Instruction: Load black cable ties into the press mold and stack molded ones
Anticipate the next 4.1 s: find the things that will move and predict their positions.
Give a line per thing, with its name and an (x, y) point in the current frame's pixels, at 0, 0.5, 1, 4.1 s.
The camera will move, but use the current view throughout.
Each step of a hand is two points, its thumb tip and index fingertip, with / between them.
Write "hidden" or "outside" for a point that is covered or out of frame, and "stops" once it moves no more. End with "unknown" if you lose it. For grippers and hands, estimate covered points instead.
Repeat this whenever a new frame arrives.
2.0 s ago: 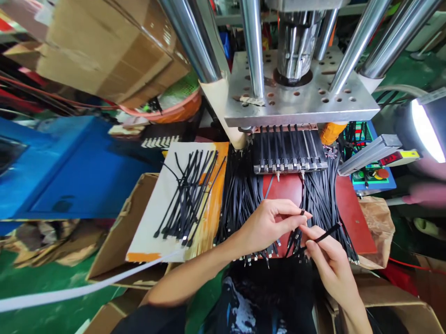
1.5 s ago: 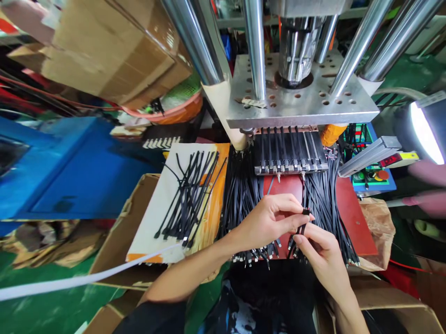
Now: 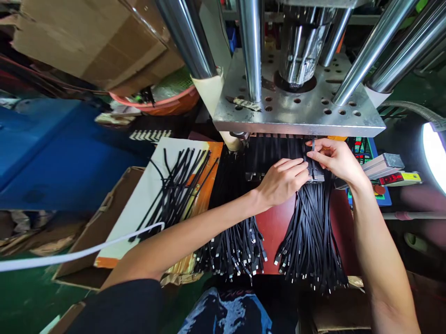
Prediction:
black cable tie: (164, 178) (164, 178) (164, 178) (154, 176)
left hand: (306, 177)/(307, 177) (314, 196)/(314, 172) (313, 170)/(310, 148) (152, 174)/(157, 179)
right hand: (306, 154)/(308, 152) (326, 170)/(310, 159) (317, 145)/(303, 137) (304, 276)/(305, 267)

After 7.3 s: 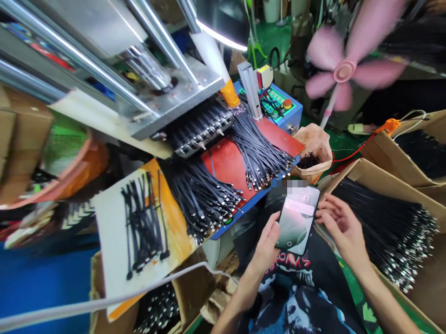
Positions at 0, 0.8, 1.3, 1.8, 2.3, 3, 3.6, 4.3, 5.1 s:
smartphone: (298, 220) (298, 220) (297, 218) (295, 217) (288, 211) (283, 210) (281, 208) (278, 208) (275, 207)
left hand: (277, 223)/(285, 214) (279, 229)/(286, 215) (284, 234)/(286, 213) (297, 243)/(285, 214) (271, 237)/(279, 210) (264, 231)/(272, 208) (264, 229)/(271, 206) (258, 225)/(269, 206) (255, 223)/(265, 207)
right hand: (322, 217)/(326, 194) (319, 232)/(316, 218) (317, 232)/(315, 215) (315, 230)/(313, 212) (296, 237)/(309, 197) (288, 243)/(301, 198) (287, 242)/(297, 197) (287, 241)/(296, 197) (285, 240)/(290, 197)

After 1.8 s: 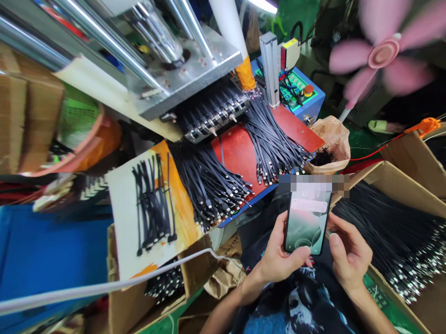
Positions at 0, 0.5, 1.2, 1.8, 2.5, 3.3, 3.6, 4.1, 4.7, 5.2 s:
smartphone: (307, 219) (300, 212) (295, 209) (293, 207) (290, 206) (287, 206) (284, 205) (281, 205) stops
left hand: (309, 248)/(296, 213) (282, 237)/(290, 209) (275, 230)/(283, 205) (274, 228)/(282, 203) (269, 223)/(280, 203) (264, 220)/(275, 204) (262, 221)/(272, 204) (261, 220)/(273, 204) stops
right hand: (328, 235)/(329, 216) (306, 239)/(326, 199) (296, 244)/(317, 200) (295, 242)/(314, 198) (296, 241)/(311, 197) (294, 240)/(306, 197) (291, 239)/(302, 196) (294, 231)/(302, 192) (284, 239)/(297, 191) (286, 226)/(294, 189)

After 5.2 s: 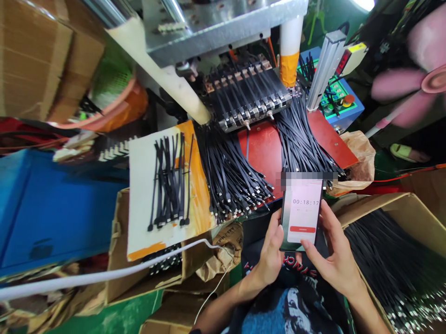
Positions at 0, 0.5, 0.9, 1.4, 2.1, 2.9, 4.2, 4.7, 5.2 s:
smartphone: (302, 213) (300, 213) (301, 213) (297, 210) (286, 189) (290, 170) (281, 170) stops
bunch of molded black cable ties: (242, 94) (242, 94) (242, 94) (242, 94) (242, 94) (242, 94) hidden (277, 168) (273, 210)
right hand: (305, 239)/(322, 203) (304, 241)/(323, 204) (307, 240)/(308, 211) (304, 238)/(307, 206) (290, 216)/(304, 170) (257, 91)/(256, 81) unknown

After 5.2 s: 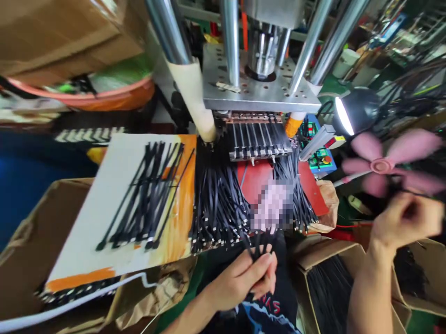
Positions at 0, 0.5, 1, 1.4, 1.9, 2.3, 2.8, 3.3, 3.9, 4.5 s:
bunch of molded black cable ties: (259, 249) (237, 246) (155, 193) (147, 197) stops
left hand: (271, 257)/(267, 285) (197, 274)/(210, 259) (125, 231)/(113, 213) unknown
right hand: (391, 196)/(386, 194) (229, 244)/(217, 234) (157, 182)/(175, 170) (293, 207)/(288, 198) (289, 207)/(283, 198) (296, 208)/(294, 206) (280, 212)/(284, 220) (282, 210)/(285, 213) (280, 208)/(282, 212) (254, 225)/(276, 196)

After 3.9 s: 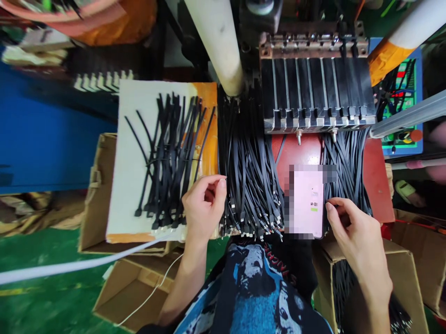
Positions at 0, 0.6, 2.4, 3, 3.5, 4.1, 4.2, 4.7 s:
pair of molded black cable ties: (351, 83) (351, 83) (351, 83) (351, 83) (335, 94) (360, 108) (410, 131) (278, 257)
left hand: (223, 181)/(225, 181) (224, 182)/(226, 181) (224, 188)/(221, 200) (248, 183)/(250, 182) (241, 186)/(236, 171) (253, 209)/(253, 186) (299, 227)/(298, 195) (301, 263)/(317, 255)
right hand: (327, 207)/(326, 209) (290, 223)/(326, 192) (352, 187)/(351, 192) (352, 103)/(350, 88) (340, 67)/(345, 59) (366, 102)/(356, 103) (428, 142)/(409, 129) outside/(336, 317)

